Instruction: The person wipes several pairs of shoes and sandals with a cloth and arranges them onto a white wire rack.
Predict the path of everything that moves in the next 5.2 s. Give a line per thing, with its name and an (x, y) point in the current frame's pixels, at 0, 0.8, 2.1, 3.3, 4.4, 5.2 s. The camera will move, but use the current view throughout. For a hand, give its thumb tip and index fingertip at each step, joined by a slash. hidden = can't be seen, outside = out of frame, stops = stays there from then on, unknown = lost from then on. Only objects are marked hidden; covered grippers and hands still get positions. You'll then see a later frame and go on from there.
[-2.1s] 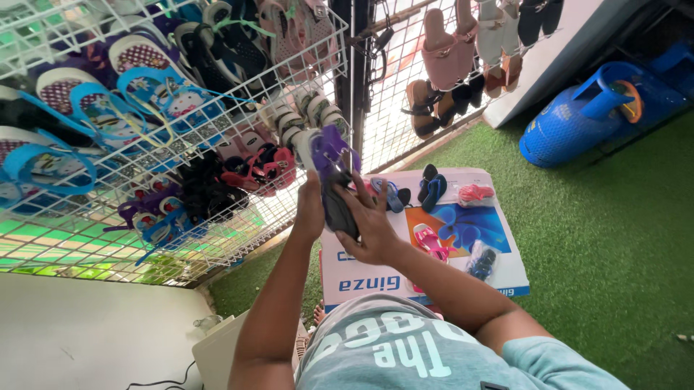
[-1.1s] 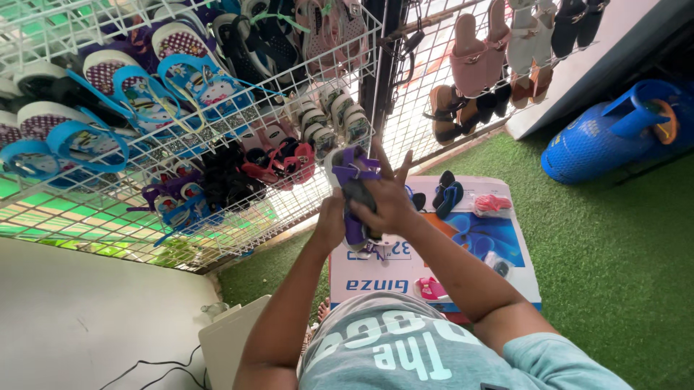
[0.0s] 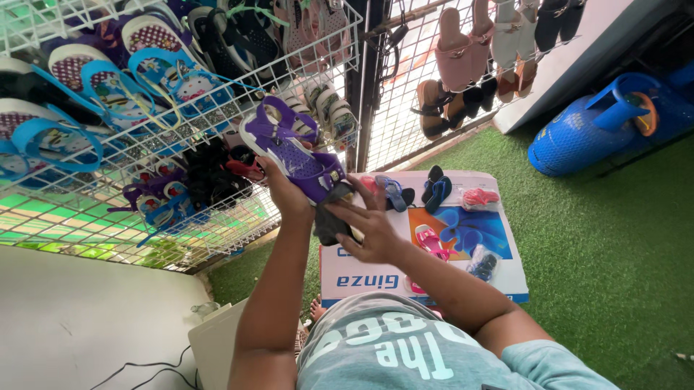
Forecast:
grey and yellow cloth: (333, 217) (317, 194) (341, 214) (256, 181) outside outside
pair of purple sandals with white soles: (293, 152) (304, 158) (311, 179) (174, 163) outside outside
left hand: (260, 160)/(290, 142) (270, 163)/(303, 152) (291, 181)/(312, 176) (176, 170)/(134, 128) outside outside
right hand: (340, 230)/(331, 197) (327, 223)/(314, 187) (340, 177)/(339, 178) (202, 157)/(183, 127) outside outside

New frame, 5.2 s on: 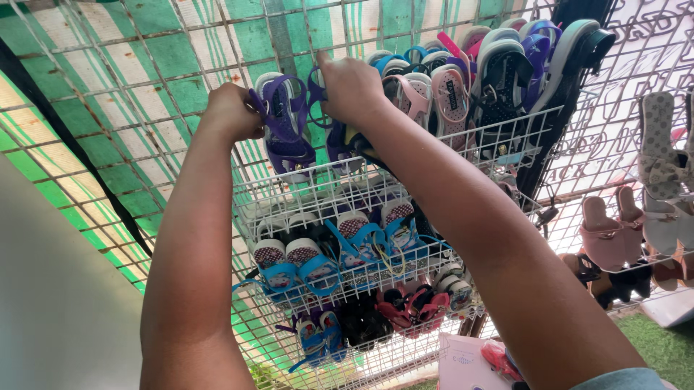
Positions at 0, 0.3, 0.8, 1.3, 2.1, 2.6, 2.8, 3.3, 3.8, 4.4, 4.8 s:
grey and yellow cloth: (363, 146) (360, 144) (360, 144) (360, 144) (363, 146) (372, 155) (367, 159) (369, 171) stops
purple strap sandals: (337, 128) (337, 128) (332, 123) (333, 125) (337, 129) (333, 123) (329, 123) (327, 118) stops
left hand: (262, 124)/(258, 113) (263, 123)/(256, 115) (263, 120)/(257, 112) (269, 128)/(260, 114) (267, 123)/(259, 113) (274, 129)/(245, 96) (268, 125)/(240, 91) (292, 110)/(258, 70) (288, 107)/(254, 71) (291, 106)/(252, 81) (290, 104)/(248, 75)
right hand: (324, 108)/(324, 59) (323, 109)/(322, 63) (320, 110)/(322, 64) (325, 107)/(326, 69) (328, 112)/(329, 69) (338, 88)/(322, 34) (326, 100)/(321, 69) (324, 121)/(317, 90) (329, 112)/(311, 85) (324, 113)/(322, 87) (324, 107)/(315, 88)

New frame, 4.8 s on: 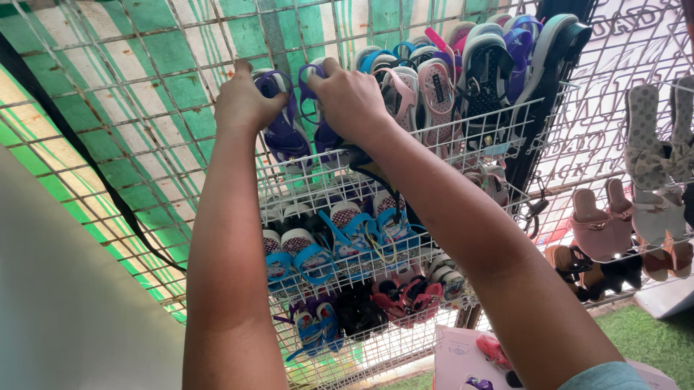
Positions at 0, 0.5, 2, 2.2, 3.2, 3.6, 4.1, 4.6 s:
purple strap sandals: (323, 112) (325, 97) (332, 94) (333, 90) (328, 109) (325, 93) stops
left hand: (288, 101)/(246, 73) (280, 97)/(261, 71) (283, 96)/(263, 70) (282, 97)/(264, 73) (287, 100)/(251, 67) stops
right hand: (322, 104)/(313, 84) (328, 152)/(322, 121) (340, 146)/(329, 130) (340, 141)/(330, 125) (320, 100)/(322, 81) (318, 137)/(307, 117) (318, 134)/(304, 120) (313, 123)/(315, 109)

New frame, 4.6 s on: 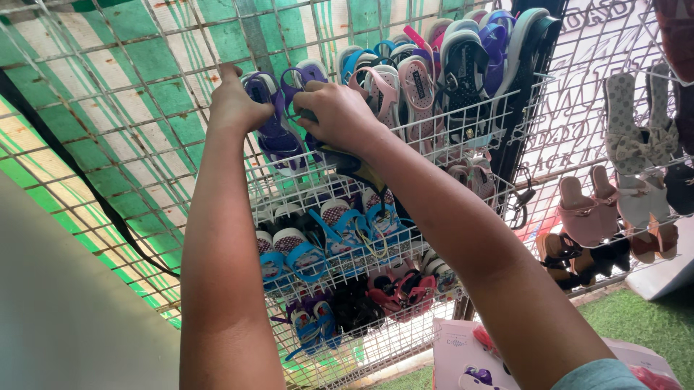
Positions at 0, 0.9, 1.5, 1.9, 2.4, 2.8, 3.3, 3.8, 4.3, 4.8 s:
grey and yellow cloth: (355, 167) (356, 170) (348, 165) (346, 164) (353, 166) (350, 166) (341, 159) stops
left hand: (273, 109)/(234, 72) (272, 108)/(239, 76) (267, 109)/(228, 69) (259, 108)/(229, 72) (273, 103)/(240, 75) (267, 104)/(228, 78) (263, 103)/(229, 78) (254, 95)/(242, 72) stops
right hand: (298, 124)/(299, 110) (302, 150)/(294, 139) (289, 111)/(293, 103) (294, 106)/(298, 99) (306, 146)/(285, 131) (302, 122)/(290, 89) (296, 99)/(290, 83) (294, 102)/(288, 77) stops

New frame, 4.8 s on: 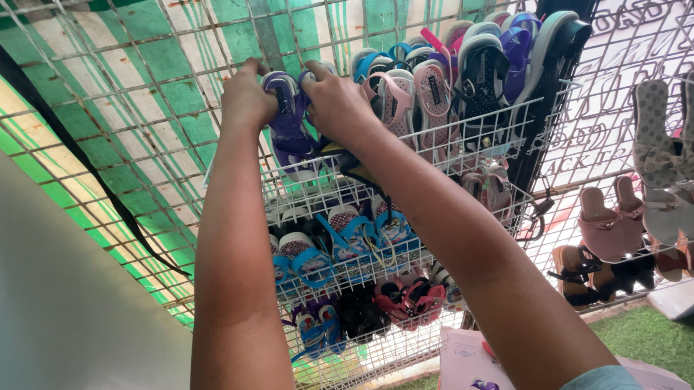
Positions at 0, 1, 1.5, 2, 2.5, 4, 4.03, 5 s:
grey and yellow cloth: (349, 163) (382, 227) (456, 333) (532, 379) outside outside outside outside
pair of purple sandals with white soles: (290, 121) (294, 158) (294, 158) hidden hidden hidden hidden hidden
purple strap sandals: (318, 97) (343, 138) (343, 138) hidden hidden hidden hidden hidden
pair of small purple sandals with white soles: (485, 386) (485, 386) (485, 386) (485, 386) (563, 382) (595, 383) (601, 374) outside
left hand: (275, 97)/(262, 75) (318, 150)/(300, 119) (438, 312)/(422, 289) (510, 361)/(509, 351) outside outside outside (587, 382)/outside
right hand: (312, 110)/(306, 83) (355, 161)/(360, 156) (428, 283)/(431, 271) (525, 380)/(526, 335) outside outside outside outside

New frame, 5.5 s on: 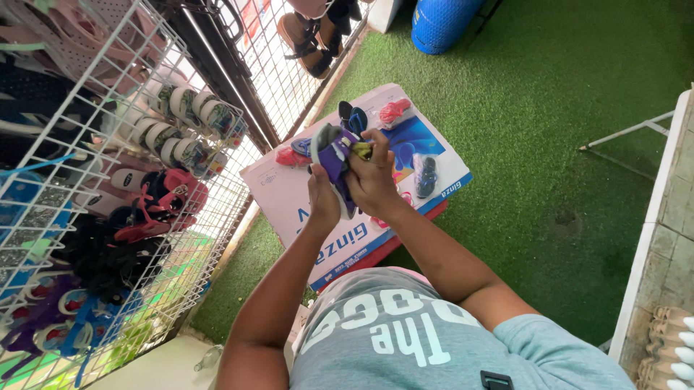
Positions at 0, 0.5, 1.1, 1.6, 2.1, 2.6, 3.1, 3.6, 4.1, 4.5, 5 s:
grey and yellow cloth: (361, 152) (342, 141) (344, 167) (301, 179) (279, 172) (310, 166) (304, 164) (306, 181) (320, 208) (290, 169) (287, 206)
pair of small purple sandals with white soles: (333, 165) (322, 164) (255, 173) (251, 171) (242, 165) (250, 168) (265, 169) (252, 168) (259, 189) (281, 202) (260, 206)
left hand: (308, 166)/(337, 161) (292, 162)/(319, 152) (213, 183)/(246, 148) (227, 186)/(255, 157) (218, 180)/(242, 151) (213, 186)/(241, 149) (228, 181)/(244, 151) (211, 176)/(241, 143) (204, 206)/(244, 169) (245, 196)/(239, 178) (209, 204)/(242, 160)
right hand: (347, 176)/(343, 162) (334, 168)/(324, 155) (361, 168)/(349, 152) (303, 222)/(296, 206) (301, 215)/(294, 209) (315, 188)/(299, 177) (323, 191)/(299, 179) (328, 186)/(305, 173) (323, 159)/(303, 171) (283, 195)/(276, 145) (292, 240)/(273, 212)

